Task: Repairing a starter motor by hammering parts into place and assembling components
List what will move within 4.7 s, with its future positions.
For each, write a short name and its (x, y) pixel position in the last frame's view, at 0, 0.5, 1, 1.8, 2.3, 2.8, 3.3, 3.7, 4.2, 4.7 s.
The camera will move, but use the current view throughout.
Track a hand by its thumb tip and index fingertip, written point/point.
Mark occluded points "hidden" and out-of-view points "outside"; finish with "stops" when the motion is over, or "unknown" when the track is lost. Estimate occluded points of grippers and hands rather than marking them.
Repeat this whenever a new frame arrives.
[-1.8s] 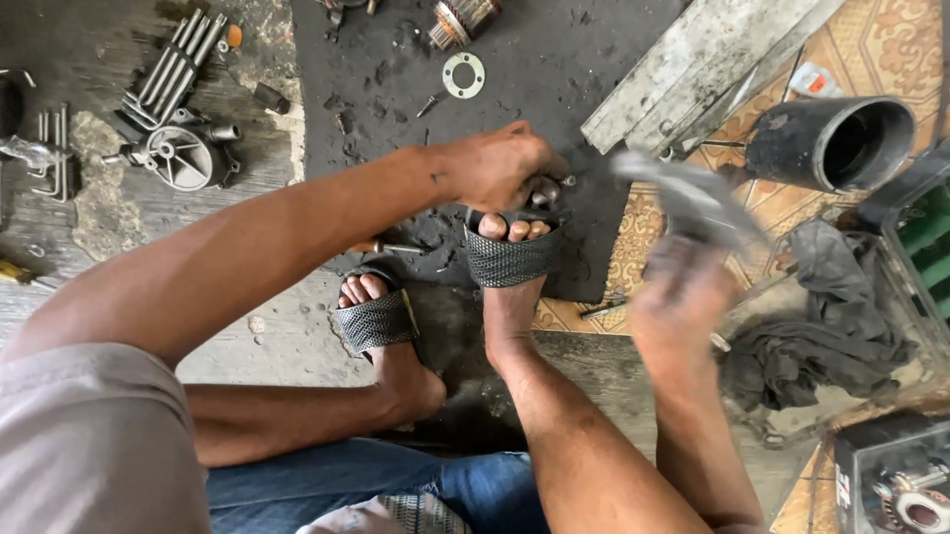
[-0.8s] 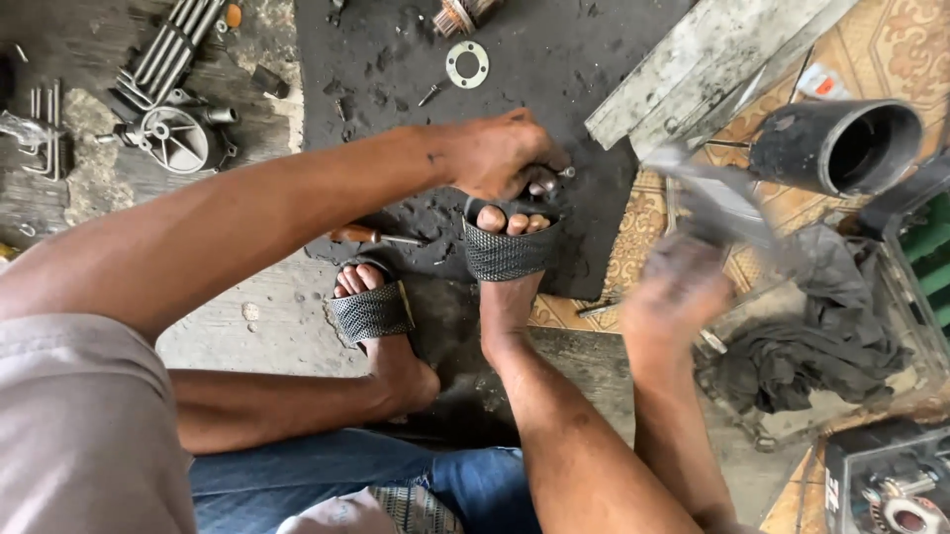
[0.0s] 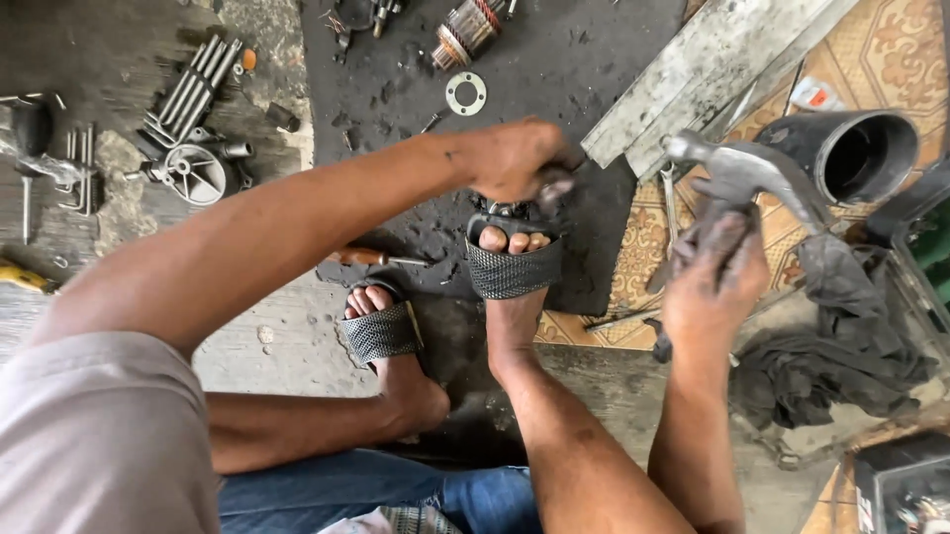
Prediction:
claw hammer with black handle: (724, 211) (711, 222) (691, 222) (642, 228) (744, 228) (659, 218) (726, 211) (683, 210) (673, 214) (690, 214)
left hand: (571, 189)/(553, 207) (555, 197)/(549, 203) (552, 194)/(532, 191) (564, 206)/(552, 208) (552, 194)/(560, 205) (540, 194)/(555, 201) (536, 186)/(537, 206) (550, 192)/(549, 201) (545, 195)/(553, 208) (542, 194)/(557, 195)
right hand: (743, 216)/(692, 229) (729, 231)/(689, 242) (706, 224)/(665, 227) (646, 236)/(619, 249) (755, 238)/(714, 208) (662, 222)/(638, 232) (735, 220)/(702, 200) (702, 209)/(659, 231) (681, 223)/(651, 215) (682, 229)/(660, 229)

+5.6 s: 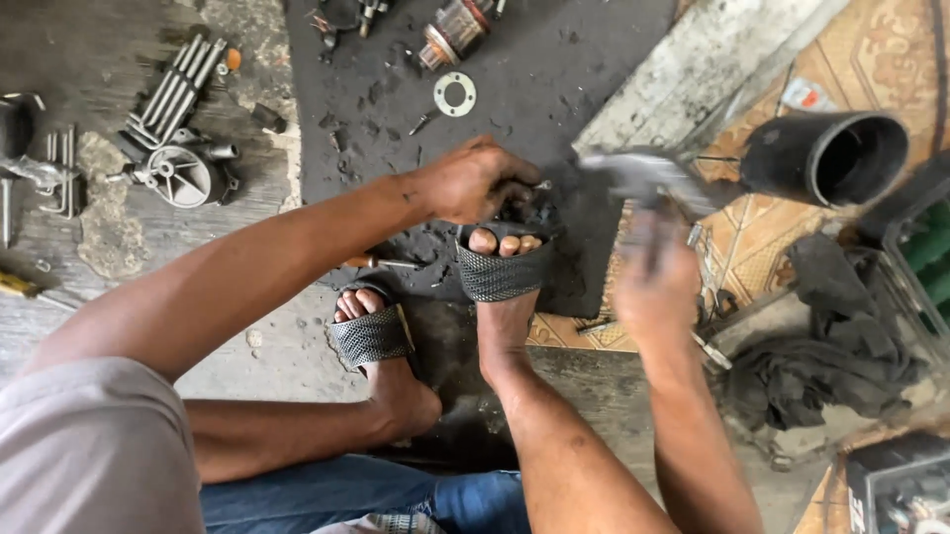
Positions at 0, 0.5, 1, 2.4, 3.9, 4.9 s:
claw hammer with black handle: (650, 212) (615, 244) (642, 259) (614, 237) stops
long steel nail: (539, 185) (450, 149) (450, 160) (454, 188) (458, 221) (516, 251)
left hand: (535, 193)/(549, 190) (474, 127)/(477, 138) (456, 154)/(489, 113) (464, 188)/(459, 186) (452, 220)/(462, 208) (514, 252)/(508, 243)
right hand: (635, 218)/(620, 234) (590, 246)/(605, 223) (523, 190)/(526, 179) (577, 247)/(569, 238) (571, 273)/(565, 264) (577, 283)/(586, 269)

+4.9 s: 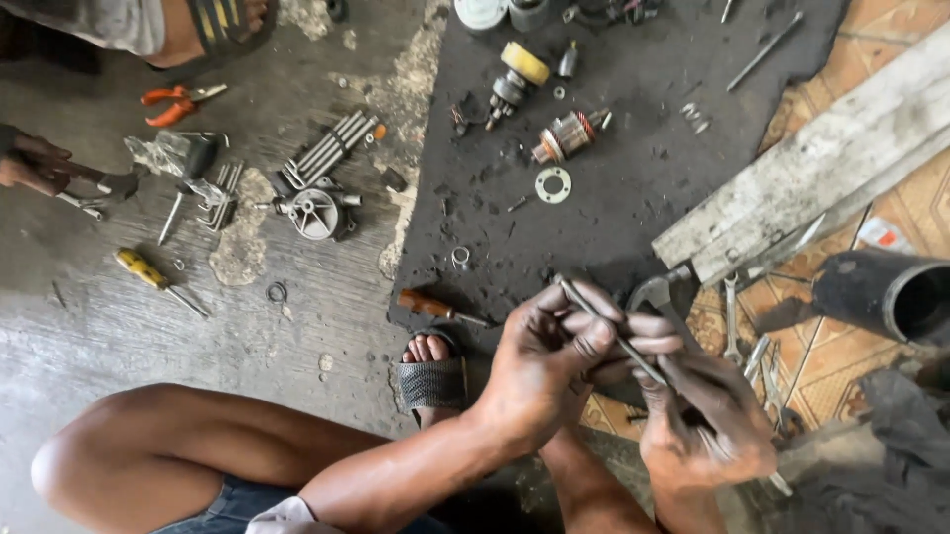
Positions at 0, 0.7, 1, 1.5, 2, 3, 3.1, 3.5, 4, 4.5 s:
long steel nail: (610, 329) (607, 338) (591, 323) (607, 326) (690, 358) (593, 295) (591, 296) (584, 291) (513, 261) (557, 234)
dark round starter motor part: hidden (581, 294) (581, 294) (581, 294) hidden hidden hidden hidden (571, 289) (631, 274)
left hand: (613, 330)/(610, 321) (594, 323)/(598, 326) (586, 316)/(586, 312) (591, 312)/(602, 314) (677, 336)/(673, 344) (560, 266)/(579, 257) (560, 268)/(575, 258) (551, 269)/(562, 258) (542, 259)/(546, 267) (617, 250)/(573, 252)
right hand: (661, 368)/(668, 357) (660, 391)/(656, 380) (623, 375)/(645, 339) (652, 372)/(666, 368) (753, 408)/(748, 402) (916, 477)/(829, 449) (913, 475)/(834, 438) (874, 456)/(835, 411) (581, 280)/(565, 279) (662, 247)/(632, 199)

